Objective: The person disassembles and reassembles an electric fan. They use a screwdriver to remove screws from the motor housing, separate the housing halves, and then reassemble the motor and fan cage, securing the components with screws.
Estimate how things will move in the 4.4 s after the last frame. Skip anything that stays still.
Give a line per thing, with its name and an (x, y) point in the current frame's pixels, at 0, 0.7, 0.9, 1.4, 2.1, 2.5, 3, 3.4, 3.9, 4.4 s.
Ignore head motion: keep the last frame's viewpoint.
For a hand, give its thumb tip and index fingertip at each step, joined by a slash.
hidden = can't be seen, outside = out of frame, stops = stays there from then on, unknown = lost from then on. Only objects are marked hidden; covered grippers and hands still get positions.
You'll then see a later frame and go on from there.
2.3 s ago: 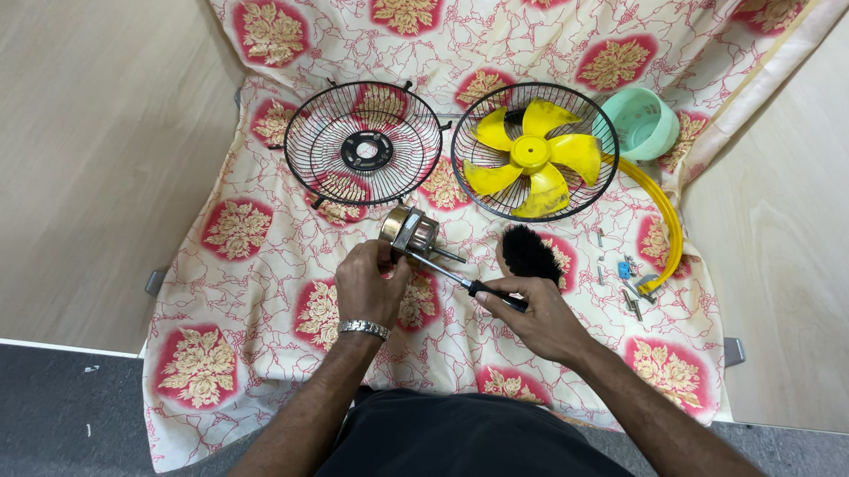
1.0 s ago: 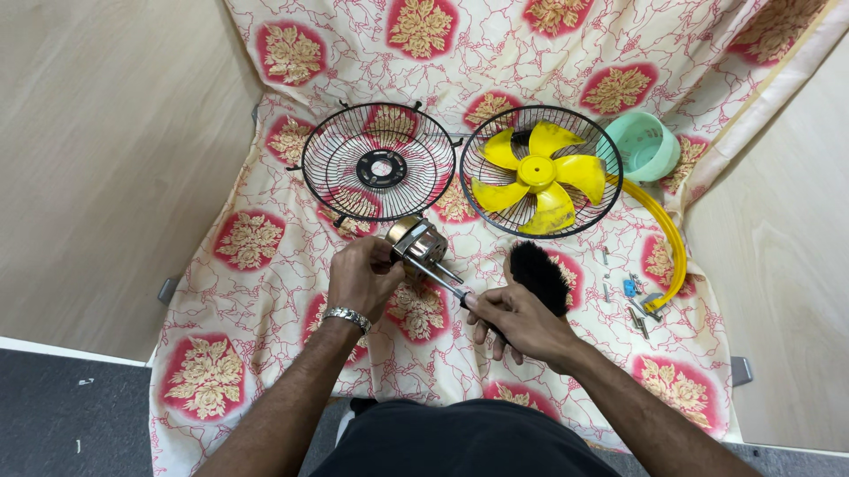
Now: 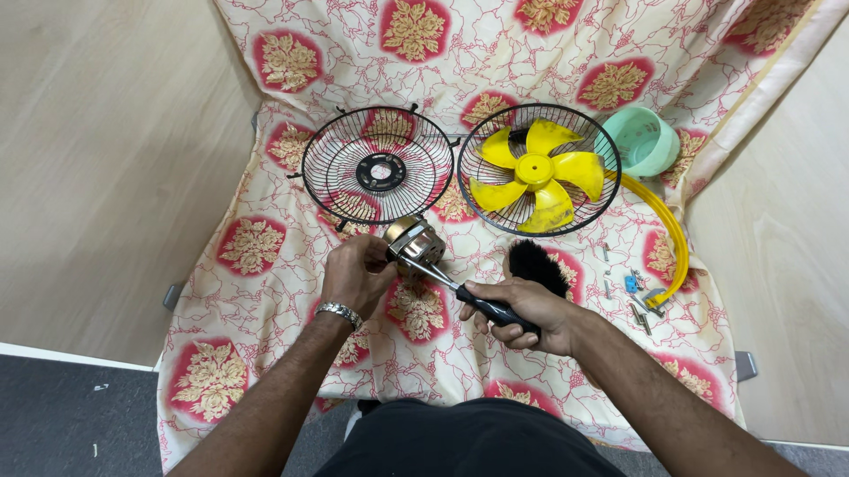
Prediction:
black-handled screwdriver: (468, 295) (450, 291) (451, 293) (441, 300) (456, 292) (443, 296) (452, 293) stops
left hand: (389, 265)/(383, 251) (414, 268)/(377, 242) (410, 264)/(379, 240) (413, 267)/(379, 247) (419, 263)/(381, 242) (408, 265)/(374, 245) (415, 264)/(378, 245) (411, 267)/(376, 242) (404, 268)/(375, 245) (411, 266)/(376, 245)
right hand: (471, 284)/(469, 315) (451, 303)/(461, 314) (447, 300)/(453, 315) (450, 291)/(439, 315) (455, 307)/(467, 321) (451, 284)/(438, 316) (453, 311)/(468, 313) (445, 300)/(451, 328) (463, 292)/(452, 320) (455, 305)/(464, 318)

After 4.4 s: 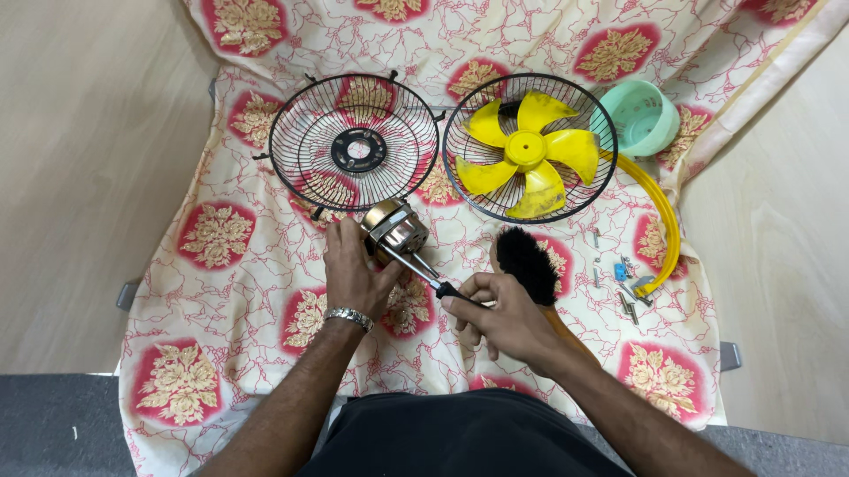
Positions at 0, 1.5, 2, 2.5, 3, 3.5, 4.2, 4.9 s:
metal fan motor: (397, 229) (399, 229) (398, 231) (397, 230) (401, 233) (400, 234) (403, 229) (399, 264)
black-handled screwdriver: (444, 289) (487, 278) (563, 256) (569, 267) (577, 285) stops
mint green plastic motor cover: (639, 121) (639, 121) (639, 121) (639, 121) (639, 121) (659, 112) (565, 125) (486, 253)
left hand: (400, 259)/(362, 238) (410, 265)/(365, 232) (411, 266)/(369, 225) (410, 266)/(367, 219) (412, 272)/(368, 220) (410, 279)/(371, 218) (415, 266)/(371, 218) (423, 300)/(360, 267)
right hand: (448, 302)/(457, 315) (481, 291)/(490, 306) (557, 270)/(571, 259) (564, 283)/(584, 266) (604, 166)/(621, 175) (682, 128)/(676, 145) (610, 148)/(592, 160) (517, 247)/(529, 251)

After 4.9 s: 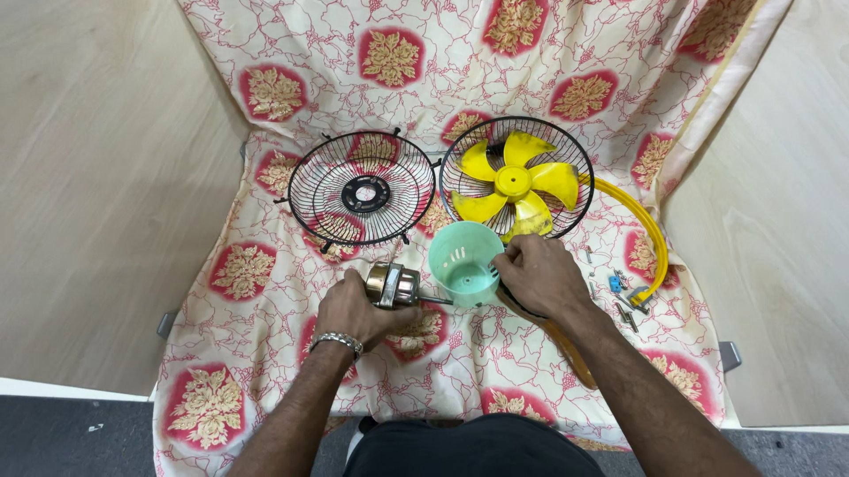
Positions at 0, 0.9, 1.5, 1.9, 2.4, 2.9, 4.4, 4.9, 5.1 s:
metal fan motor: (394, 285) (398, 299) (377, 277) (362, 253) (374, 224) (410, 220) (374, 221) (359, 231) (374, 234)
mint green plastic motor cover: (467, 264) (447, 263) (443, 257) (436, 259) (428, 256) (419, 257) stops
wooden brush with black bristles: (564, 342) (564, 342) (564, 342) (564, 342) (564, 342) (564, 342) (564, 342) (532, 310) (521, 281)
left hand: (417, 316)/(358, 290) (400, 331)/(401, 275) (393, 279)/(363, 257) (329, 218)/(367, 219) (354, 189)/(373, 195) (401, 182)/(402, 216) (352, 200)/(381, 192) (325, 206)/(355, 200) (341, 208)/(366, 201)
right hand: (499, 261)/(512, 266) (451, 310)/(482, 246) (443, 301)/(472, 234) (440, 311)/(470, 247) (452, 301)/(466, 250) (470, 211)/(466, 206) (502, 238)/(497, 246) (541, 346)/(554, 332) (543, 313)/(542, 316)

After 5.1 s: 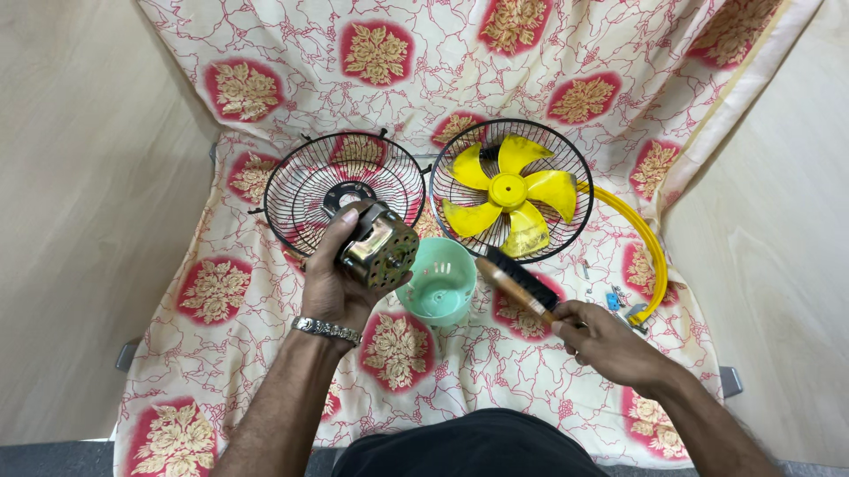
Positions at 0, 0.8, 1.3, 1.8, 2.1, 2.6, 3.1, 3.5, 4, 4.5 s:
metal fan motor: (379, 246) (405, 227) (408, 229) (392, 225) (406, 235) (396, 198) (408, 192) (410, 208) (382, 190) (386, 217)
wooden brush with black bristles: (533, 297) (470, 252) (472, 252) (470, 251) (464, 233) (484, 264) (479, 243) (468, 227) (477, 250) (448, 230)
left hand: (346, 219)/(371, 210) (372, 192)/(387, 219) (365, 180)/(390, 189) (354, 184)/(390, 186) (370, 186)/(408, 192) (338, 183)/(384, 172) (352, 190)/(412, 190) (370, 188)/(410, 191) (339, 169)/(393, 190) (359, 186)/(404, 200)
right hand: (554, 329)/(551, 331) (513, 243)/(507, 298) (518, 235)/(503, 289) (502, 254)/(520, 304) (491, 231)/(512, 287) (507, 257)/(517, 319) (502, 232)/(478, 271) (484, 251)/(485, 266) (499, 297)/(510, 286) (465, 274)/(494, 244)

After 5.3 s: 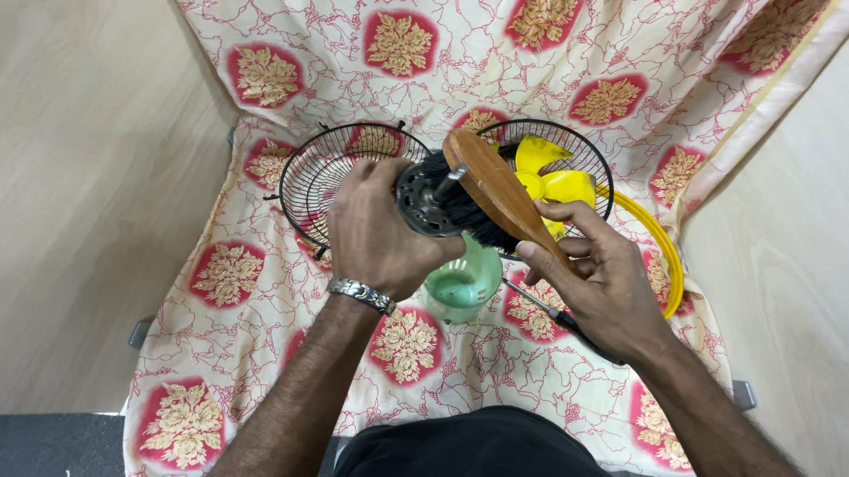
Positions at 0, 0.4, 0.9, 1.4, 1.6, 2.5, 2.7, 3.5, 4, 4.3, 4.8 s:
metal fan motor: (428, 200) (414, 196) (386, 201) (361, 206) (357, 207) (470, 257) (462, 258) (446, 279) (446, 278) (449, 270) (454, 271)
mint green plastic motor cover: (463, 281) (463, 281) (463, 281) (463, 281) (463, 281) (463, 281) (463, 281) (444, 278) (445, 278) (446, 276) (456, 282)
wooden brush with black bristles: (501, 208) (497, 218) (473, 203) (570, 259) (605, 330) (521, 343) stops
left hand: (451, 241)/(407, 174) (446, 230)/(392, 176) (459, 241)/(396, 191) (391, 221)/(338, 185) (391, 219)/(331, 181) (493, 296)/(463, 229) (479, 298)/(453, 228) (466, 329)/(434, 259) (465, 329)/(434, 259) (469, 324)/(437, 253) (398, 247)/(397, 249)
right hand: (526, 252)/(532, 214) (524, 265)/(527, 234) (474, 244)/(497, 196) (575, 280)/(572, 288) (611, 337)/(614, 366) (485, 255)/(487, 242) (467, 259)/(467, 244) (453, 283)/(458, 267) (453, 279)/(455, 265) (458, 265)/(459, 250) (460, 261)/(464, 249)

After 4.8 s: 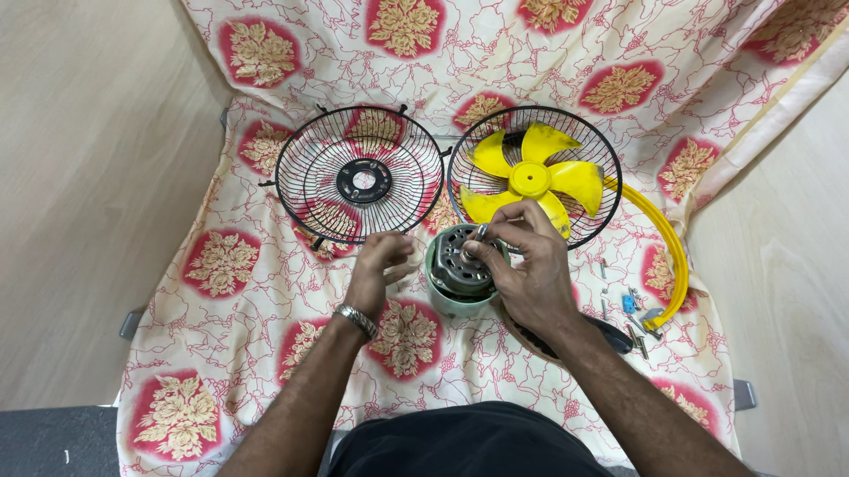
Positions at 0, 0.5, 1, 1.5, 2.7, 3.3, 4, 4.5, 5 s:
black wire fan grille with clips: (362, 179) (362, 178) (415, 129) (482, 239) (467, 255) (462, 263) stops
left hand: (406, 234)/(404, 234) (358, 232)/(365, 237) (346, 216)/(351, 218) (377, 254)/(383, 262) (435, 269)/(357, 200) (431, 279)/(372, 225) (421, 279)/(355, 234) (425, 283)/(363, 235) (430, 284)/(363, 231)
right hand: (470, 251)/(474, 238) (459, 269)/(465, 252) (512, 227)/(503, 216) (587, 224)/(555, 237) (463, 263)/(468, 251) (470, 253)/(480, 251) (471, 247)/(481, 243) stops

